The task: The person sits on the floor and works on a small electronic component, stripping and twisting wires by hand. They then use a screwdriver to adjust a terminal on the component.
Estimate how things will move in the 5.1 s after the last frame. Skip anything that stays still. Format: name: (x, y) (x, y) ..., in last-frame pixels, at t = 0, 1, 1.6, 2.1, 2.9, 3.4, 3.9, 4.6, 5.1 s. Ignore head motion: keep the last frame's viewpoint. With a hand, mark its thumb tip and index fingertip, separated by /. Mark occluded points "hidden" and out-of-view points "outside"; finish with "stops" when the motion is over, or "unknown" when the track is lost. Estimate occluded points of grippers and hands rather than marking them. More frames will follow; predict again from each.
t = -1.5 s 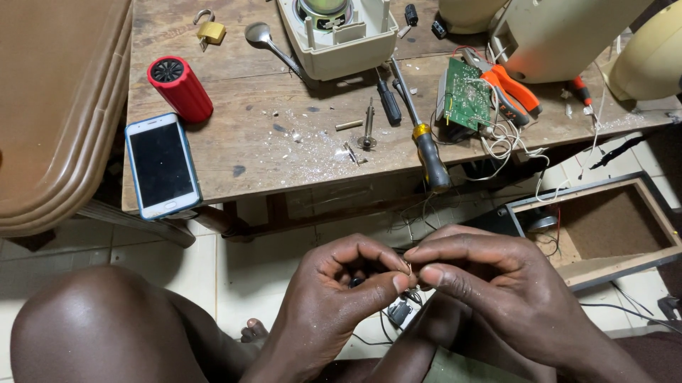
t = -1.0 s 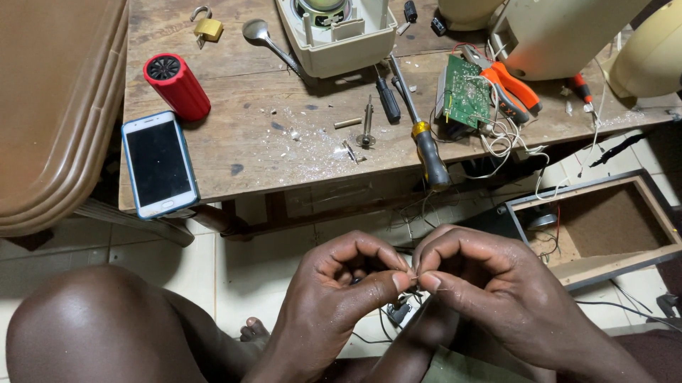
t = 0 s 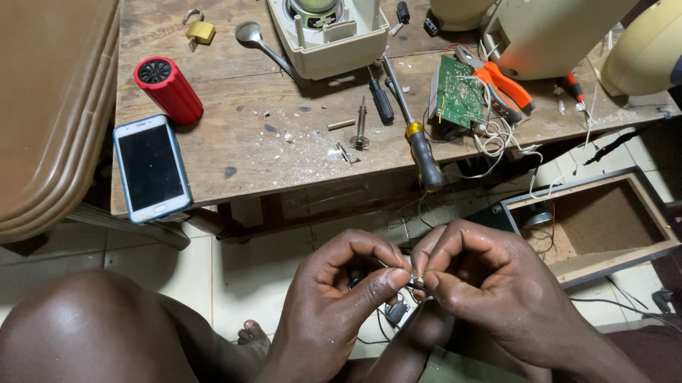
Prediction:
black power cord with blue and black wire ends: (411, 285) (418, 296) (393, 267) (375, 253) (362, 252) (375, 255) (385, 255) (301, 233) (343, 235)
thin heating element with white leads: (417, 280) (420, 289) (376, 251) (356, 239) (340, 232) (360, 244) (386, 267) (416, 247) (391, 252)
left hand: (406, 272)/(399, 269) (412, 281)/(420, 279) (366, 249)/(367, 244) (342, 238)/(343, 231) (324, 230)/(326, 221) (346, 240)/(347, 235) (371, 253)/(372, 248) (266, 204)/(311, 208) (377, 252)/(340, 209)
right hand: (421, 280)/(437, 287) (420, 280)/(427, 289) (415, 260)/(397, 253) (407, 259)/(391, 253) (402, 272)/(394, 263) (407, 263)/(390, 250) (398, 285)/(386, 274) (418, 258)/(414, 261) (397, 267)/(390, 262)

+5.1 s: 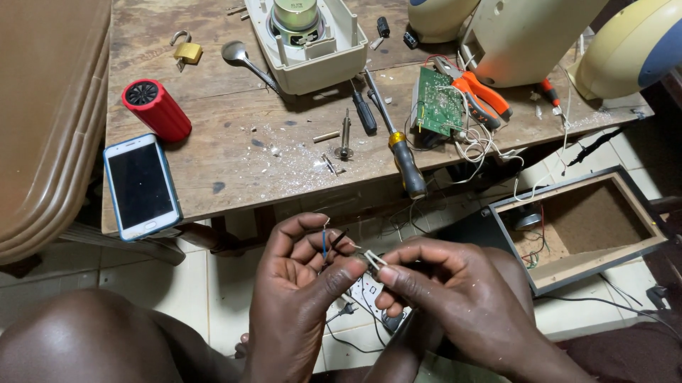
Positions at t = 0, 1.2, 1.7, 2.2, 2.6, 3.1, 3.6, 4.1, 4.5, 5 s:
black power cord with blue and black wire ends: (328, 247) (323, 257) (275, 211) (267, 211) (289, 234) (191, 207) hidden hidden hidden (329, 252)
thin heating element with white leads: (376, 262) (373, 276) (368, 142) (362, 154) (345, 257) (306, 137) (287, 129) (272, 124) stops
metal soldering iron barrel with tip: (345, 136) (345, 136) (345, 136) (337, 145) (325, 217) (214, 191) (213, 195) (239, 192) (240, 199) (359, 234)
small black screwdriver: (362, 110) (362, 110) (362, 110) (362, 110) (362, 110) (362, 110) (362, 110) (360, 103) (366, 140) (439, 251)
left hand: (360, 263)/(325, 222) (362, 263)/(343, 227) (282, 217)/(286, 218) (278, 215)/(285, 214) (315, 229)/(311, 210) (206, 197)/(208, 192) (189, 198)/(208, 188) (223, 203)/(228, 178) (225, 204)/(243, 185) (359, 259)/(354, 235)
right hand: (382, 276)/(376, 271) (380, 275)/(374, 274) (342, 154)/(357, 132) (338, 161)/(341, 157) (323, 271)/(320, 259) (287, 156)/(294, 140) (251, 104)/(263, 111) (363, 116)/(365, 109) (358, 164)/(368, 150) (402, 275)/(396, 259)

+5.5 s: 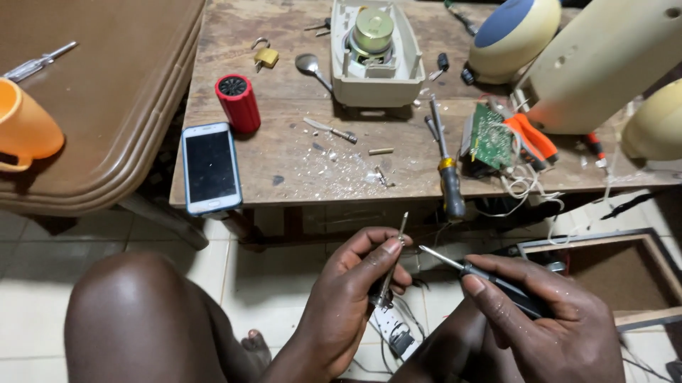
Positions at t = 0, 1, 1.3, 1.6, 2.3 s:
metal soldering iron barrel with tip: (392, 261) (411, 241) (409, 240) (404, 237) (414, 245)
small black screwdriver: (485, 279) (474, 287) (464, 290) (428, 272) (427, 271)
left hand: (398, 243)/(408, 240) (400, 246)/(417, 252) (399, 245)/(415, 262) (395, 244)/(414, 267) (405, 251)/(420, 273)
right hand: (470, 282)/(470, 262) (464, 291)/(455, 282) (452, 299)/(450, 275) (442, 296)/(434, 273) (438, 304)/(438, 272)

